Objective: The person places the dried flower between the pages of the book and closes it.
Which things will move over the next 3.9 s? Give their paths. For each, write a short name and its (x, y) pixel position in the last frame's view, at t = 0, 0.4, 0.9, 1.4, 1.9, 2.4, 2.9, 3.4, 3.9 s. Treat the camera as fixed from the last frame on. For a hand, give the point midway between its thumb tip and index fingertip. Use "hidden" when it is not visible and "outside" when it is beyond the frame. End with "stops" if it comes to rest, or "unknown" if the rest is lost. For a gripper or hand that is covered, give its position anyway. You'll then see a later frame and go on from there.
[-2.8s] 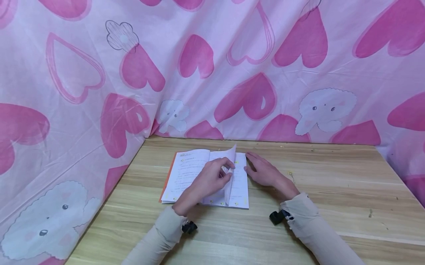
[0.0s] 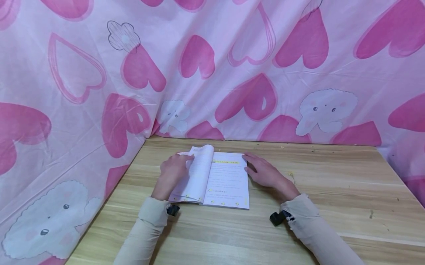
left hand: (189, 163) (184, 166) (193, 170) (204, 164) (209, 169) stops
right hand: (245, 162) (245, 162) (244, 162) (244, 162) (244, 163) (245, 162) (262, 162) (275, 180) (285, 196)

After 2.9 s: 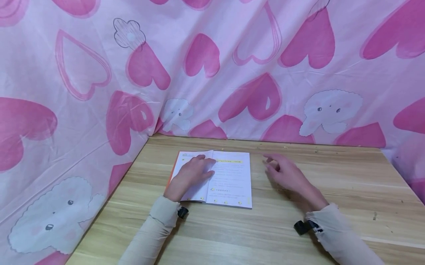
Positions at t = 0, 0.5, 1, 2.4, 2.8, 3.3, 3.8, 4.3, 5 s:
branched yellow dried flower sprig: hidden hidden (283, 186) (278, 185) (272, 176) (258, 170) (246, 166) (236, 165) (228, 168)
right hand: (266, 162) (278, 180) (288, 196) (290, 193) (284, 186) (269, 179) (257, 175) (244, 174) (237, 175)

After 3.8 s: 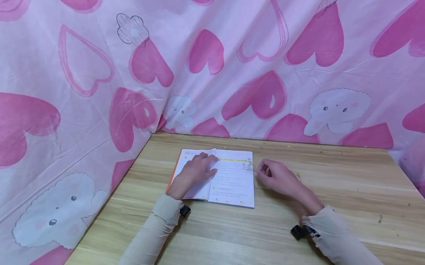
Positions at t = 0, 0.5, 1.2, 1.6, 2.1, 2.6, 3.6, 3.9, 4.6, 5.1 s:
branched yellow dried flower sprig: (249, 166) (239, 164) (230, 167) stops
left hand: (217, 166) (217, 167) (217, 166) (217, 166) (217, 166) (217, 166) (251, 196) (253, 196) (254, 194) (250, 193)
right hand: (260, 175) (247, 174) (240, 174) (239, 174) (247, 162) (249, 162) (250, 162) (250, 162) (250, 162) (255, 158)

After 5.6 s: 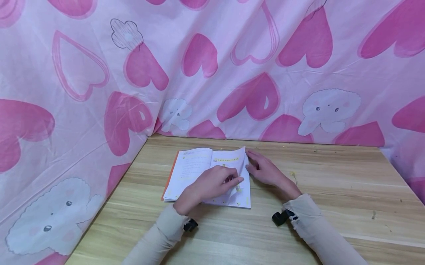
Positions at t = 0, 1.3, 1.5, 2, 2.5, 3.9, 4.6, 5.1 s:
left hand: (240, 185) (233, 168) (233, 166) (223, 162) (214, 153) (184, 160) (189, 166) (203, 162)

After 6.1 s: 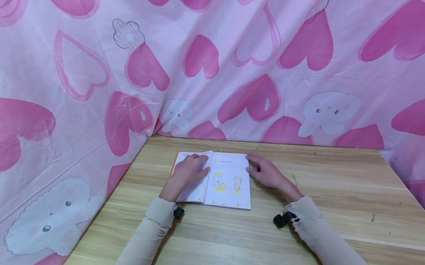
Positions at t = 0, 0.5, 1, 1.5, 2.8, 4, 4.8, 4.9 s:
single-stem yellow dried flower: (294, 178) (294, 178) hidden hidden (288, 180) (281, 186) (276, 184) (274, 184)
right hand: (248, 163) (250, 169) (270, 174) (283, 178) (297, 190) (292, 191) (285, 187) (283, 186)

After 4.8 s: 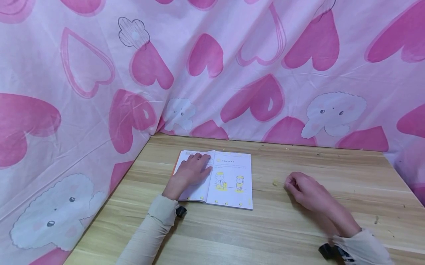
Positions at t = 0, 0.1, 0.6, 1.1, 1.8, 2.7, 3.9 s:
single-stem yellow dried flower: (278, 184) (276, 184) (266, 181) (257, 177) (243, 171) (236, 170) (232, 170)
right hand: (288, 188) (286, 187) (276, 184) (267, 180) (251, 177) (238, 166) (232, 176)

